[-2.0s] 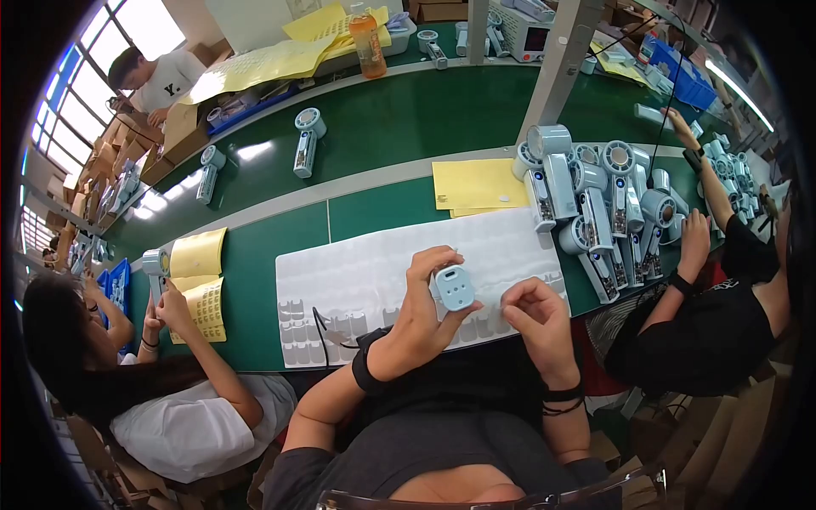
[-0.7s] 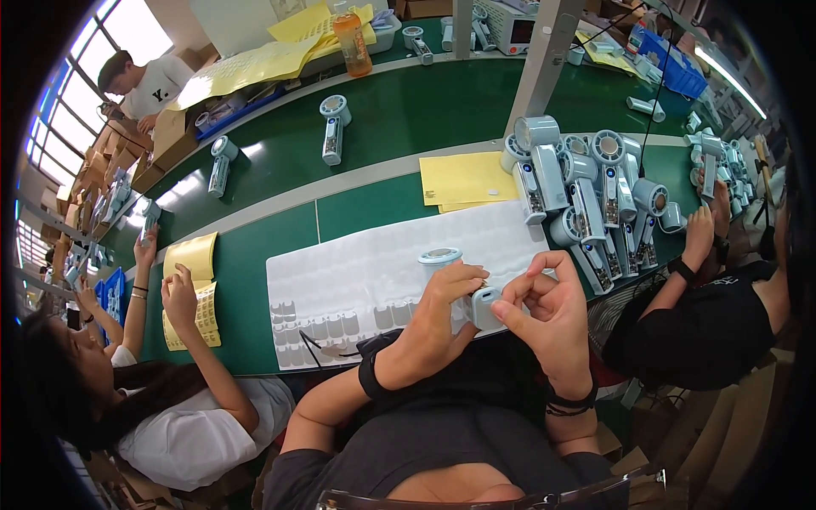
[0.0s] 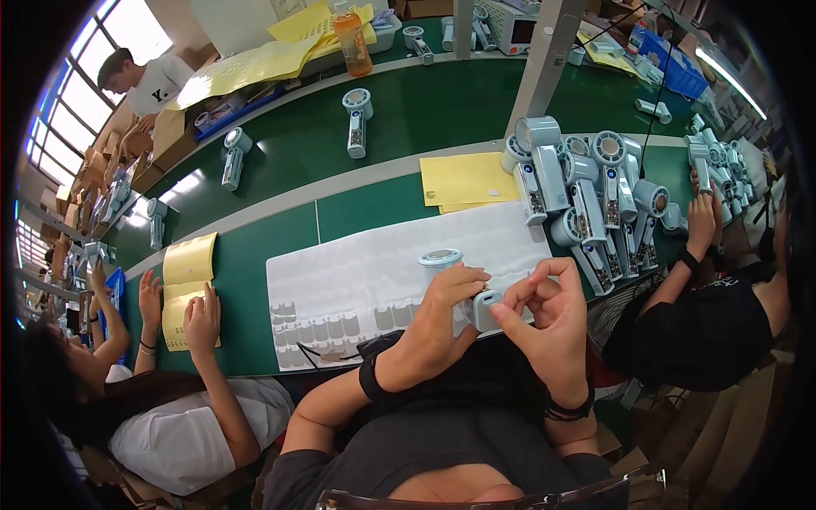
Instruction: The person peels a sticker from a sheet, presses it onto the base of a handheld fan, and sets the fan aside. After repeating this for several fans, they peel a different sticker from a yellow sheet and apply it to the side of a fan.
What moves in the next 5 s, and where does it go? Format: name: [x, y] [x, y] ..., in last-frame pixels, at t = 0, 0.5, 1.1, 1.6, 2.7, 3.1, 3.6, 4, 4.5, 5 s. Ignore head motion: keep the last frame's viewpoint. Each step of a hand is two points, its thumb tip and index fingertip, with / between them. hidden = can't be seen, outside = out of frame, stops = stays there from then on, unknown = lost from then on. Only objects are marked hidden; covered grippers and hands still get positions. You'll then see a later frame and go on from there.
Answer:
light blue handheld fan: [464, 288] [493, 259] [585, 224] [553, 256] [497, 163] [500, 175] stops
light blue handheld fan: [357, 121] [357, 121] [397, 106] [408, 107] [393, 218] [438, 222] [460, 243] [463, 250] [483, 270] [481, 271]
small grey sticker: hidden hidden hidden hidden hidden hidden hidden [541, 278] [526, 301] [516, 295]
left hand: [480, 316]/[481, 283] [493, 329]/[520, 328] [406, 137]/[377, 126] [404, 128]/[387, 128] [404, 206]/[389, 174] [447, 230]/[430, 191] [479, 260]/[457, 219] [478, 267]/[464, 225] [489, 287]/[482, 246] [486, 300]/[494, 261]
right hand: [493, 312]/[530, 278] [529, 302]/[498, 252] [579, 253]/[608, 219] [547, 287]/[566, 268] [503, 188]/[512, 178] [553, 273]/[550, 267] [549, 282]/[543, 272] [544, 281]/[543, 271] [536, 300]/[542, 289] [522, 301]/[531, 274]

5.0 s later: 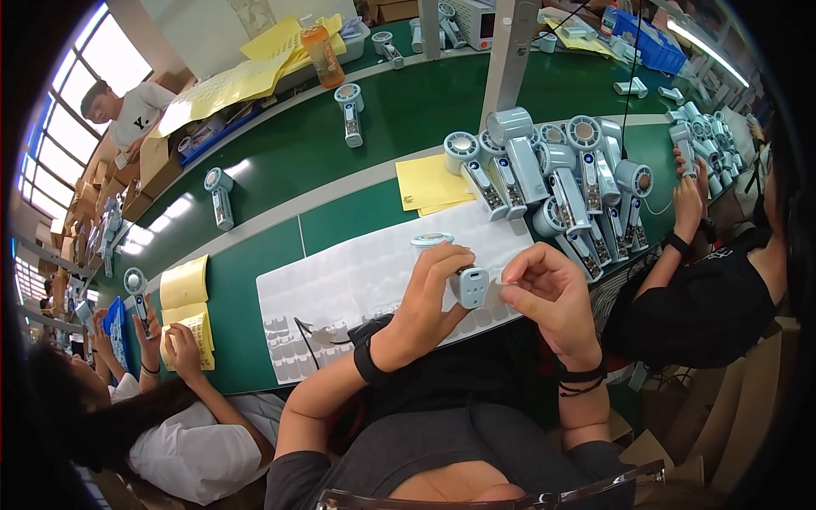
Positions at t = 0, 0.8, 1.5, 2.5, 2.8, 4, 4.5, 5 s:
light blue handheld fan: [456, 270] [459, 273] [394, 146] [484, 71] stops
light blue handheld fan: [351, 113] [351, 113] [351, 113] [421, 81] [430, 105] [461, 261] [452, 260] [448, 253]
small grey sticker: hidden hidden hidden [531, 273] [533, 271] [471, 281] [476, 284] [478, 284]
left hand: [470, 298]/[470, 259] [471, 303]/[476, 264] [407, 204]/[434, 193] [414, 88]/[392, 85] [402, 109]/[381, 102] [475, 287]/[464, 249] [480, 292]/[469, 255] [475, 292]/[473, 254]
right hand: [502, 297]/[509, 269] [487, 299]/[509, 242] [497, 271]/[506, 239] [545, 270]/[541, 260] [541, 269]/[538, 257] [487, 287]/[502, 251] [483, 280]/[511, 241] [483, 274]/[514, 242]

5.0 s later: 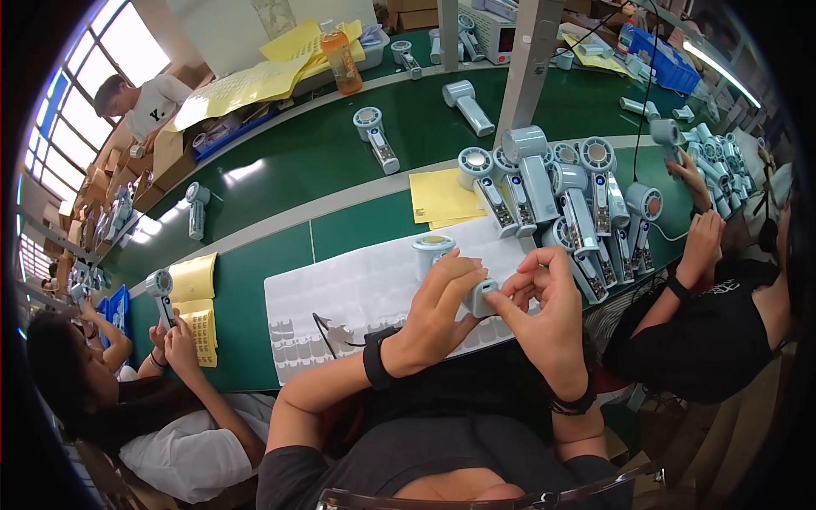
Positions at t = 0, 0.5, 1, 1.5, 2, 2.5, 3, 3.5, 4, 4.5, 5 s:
light blue handheld fan: [459, 274] [356, 120] [549, 117] stops
light blue handheld fan: [376, 138] [376, 138] [437, 113] [494, 115] [481, 253] [484, 283] [486, 282] [484, 284] [484, 284] [416, 157] [418, 129]
light blue handheld fan: [196, 209] [196, 209] [196, 209] [196, 209] [196, 209] [196, 209] [196, 209] [196, 209] [196, 209] [196, 209] [311, 145]
small grey sticker: hidden hidden hidden [544, 312] [541, 318] [494, 304] [495, 304] [495, 305] [493, 304] hidden hidden
left hand: [482, 308]/[482, 272] [356, 165]/[373, 155] [411, 145]/[428, 133] [415, 136]/[393, 119] [477, 272]/[464, 224] [482, 308]/[491, 274] [485, 308]/[493, 275] [485, 308]/[493, 275] [483, 307]/[492, 275] [421, 183]/[442, 160] [344, 166]/[353, 136]
right hand: [491, 291]/[523, 262] [528, 283]/[536, 272] [553, 297]/[556, 292] [553, 306]/[557, 303] [544, 314]/[553, 306] [499, 301]/[531, 268] [501, 299]/[536, 271] [500, 300]/[534, 273] [493, 299]/[529, 280] [502, 288]/[518, 257] [551, 311]/[545, 303]

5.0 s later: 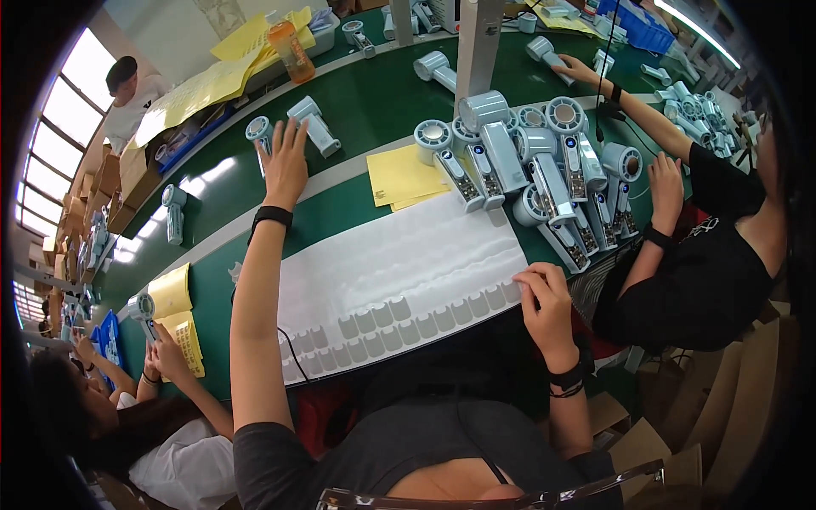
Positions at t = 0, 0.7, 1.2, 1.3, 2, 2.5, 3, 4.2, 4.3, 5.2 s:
light blue handheld fan: [263, 142] [279, 169] [357, 217] [361, 224] [396, 269] [402, 266] [407, 264] [312, 125] stops
light blue handheld fan: [173, 212] [173, 212] [173, 212] [173, 212] [173, 212] [173, 212] [173, 212] [173, 212] [173, 212] [303, 192]
small grey sticker: hidden hidden [520, 290] [522, 292] [433, 282] [434, 283] [436, 283] hidden hidden hidden
left hand: [302, 157]/[307, 125] [279, 141]/[261, 140] [393, 208]/[356, 179] [400, 217]/[360, 186] [439, 280]/[428, 245] unknown
right hand: [529, 285]/[522, 277] [516, 292]/[519, 280] [514, 292]/[520, 282] [516, 290]/[522, 283] [442, 280]/[459, 236] [442, 280]/[474, 238] [441, 283]/[476, 250] [467, 284]/[470, 268] [479, 281]/[482, 267] [507, 296]/[505, 293]

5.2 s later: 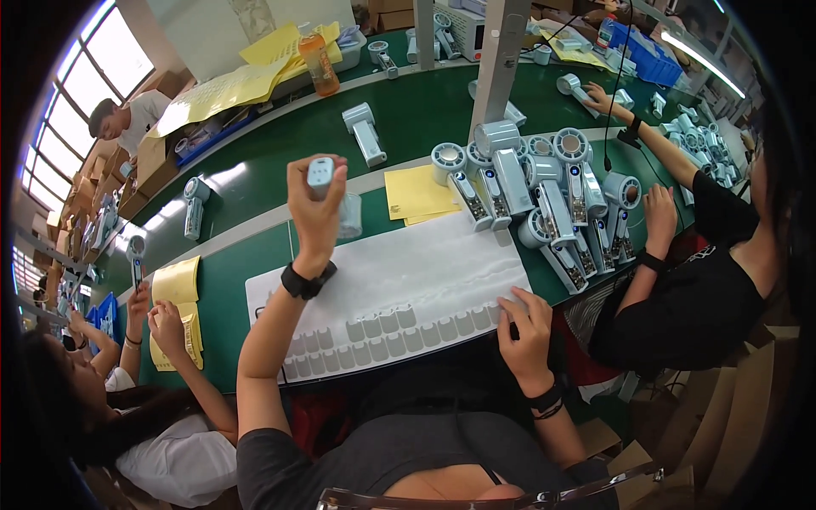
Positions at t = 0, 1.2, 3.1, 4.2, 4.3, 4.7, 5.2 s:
light blue handheld fan: [331, 194] [419, 273] [311, 150] [429, 117] stops
light blue handheld fan: [194, 207] [194, 207] [194, 207] [344, 269] [351, 276] [374, 290] [367, 288]
small grey sticker: [498, 312] [452, 292] hidden hidden hidden hidden hidden
small grey sticker: hidden hidden [484, 320] [448, 303] [444, 299] [429, 290] [427, 291]
left hand: [345, 168]/[327, 160] [456, 310]/[459, 263] [331, 181]/[332, 165] [417, 253]/[390, 232] [422, 259]/[395, 237] [441, 286]/[422, 262] [444, 288]/[421, 265]
right hand: [507, 312]/[505, 309] [459, 289]/[484, 248] [502, 313]/[493, 305] [455, 298]/[473, 266] [453, 295]/[473, 260] [437, 286]/[470, 250] [434, 288]/[469, 255]

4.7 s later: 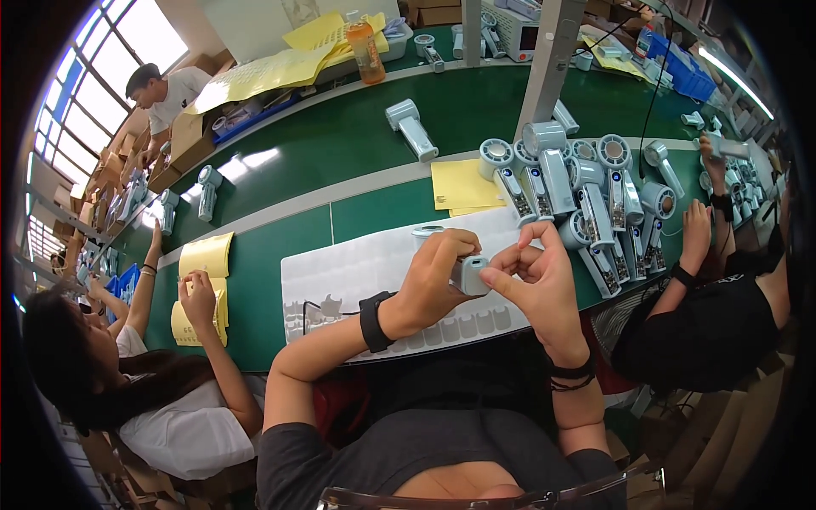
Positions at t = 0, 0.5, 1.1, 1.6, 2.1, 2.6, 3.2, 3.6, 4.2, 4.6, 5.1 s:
light blue handheld fan: [455, 261] [451, 260] [454, 257] [415, 163] [330, 125] [351, 126] stops
light blue handheld fan: [208, 191] [208, 191] [208, 191] [208, 191] [208, 191] [208, 191] [270, 154] [287, 160] [459, 253] stops
small grey sticker: hidden hidden hidden hidden [505, 317] [505, 317] [505, 317] [516, 318] [503, 300] [479, 286] [477, 283]
left hand: [483, 277]/[470, 251] [486, 280]/[469, 254] [484, 295]/[477, 264] [437, 220]/[439, 195] [340, 167]/[342, 156] [381, 186]/[386, 165] [282, 179]/[260, 169] [290, 143]/[272, 140] [493, 314]/[471, 250] [492, 317]/[482, 260] [494, 315]/[483, 259]
right hand: [484, 275]/[517, 243] [481, 278]/[517, 247] [488, 283]/[514, 247] [519, 265]/[523, 241] [520, 289]/[522, 275] [521, 311]/[515, 303] [511, 317]/[513, 312] [510, 315]/[514, 313] [510, 298]/[537, 267] [487, 288]/[523, 260] [485, 283]/[523, 259]

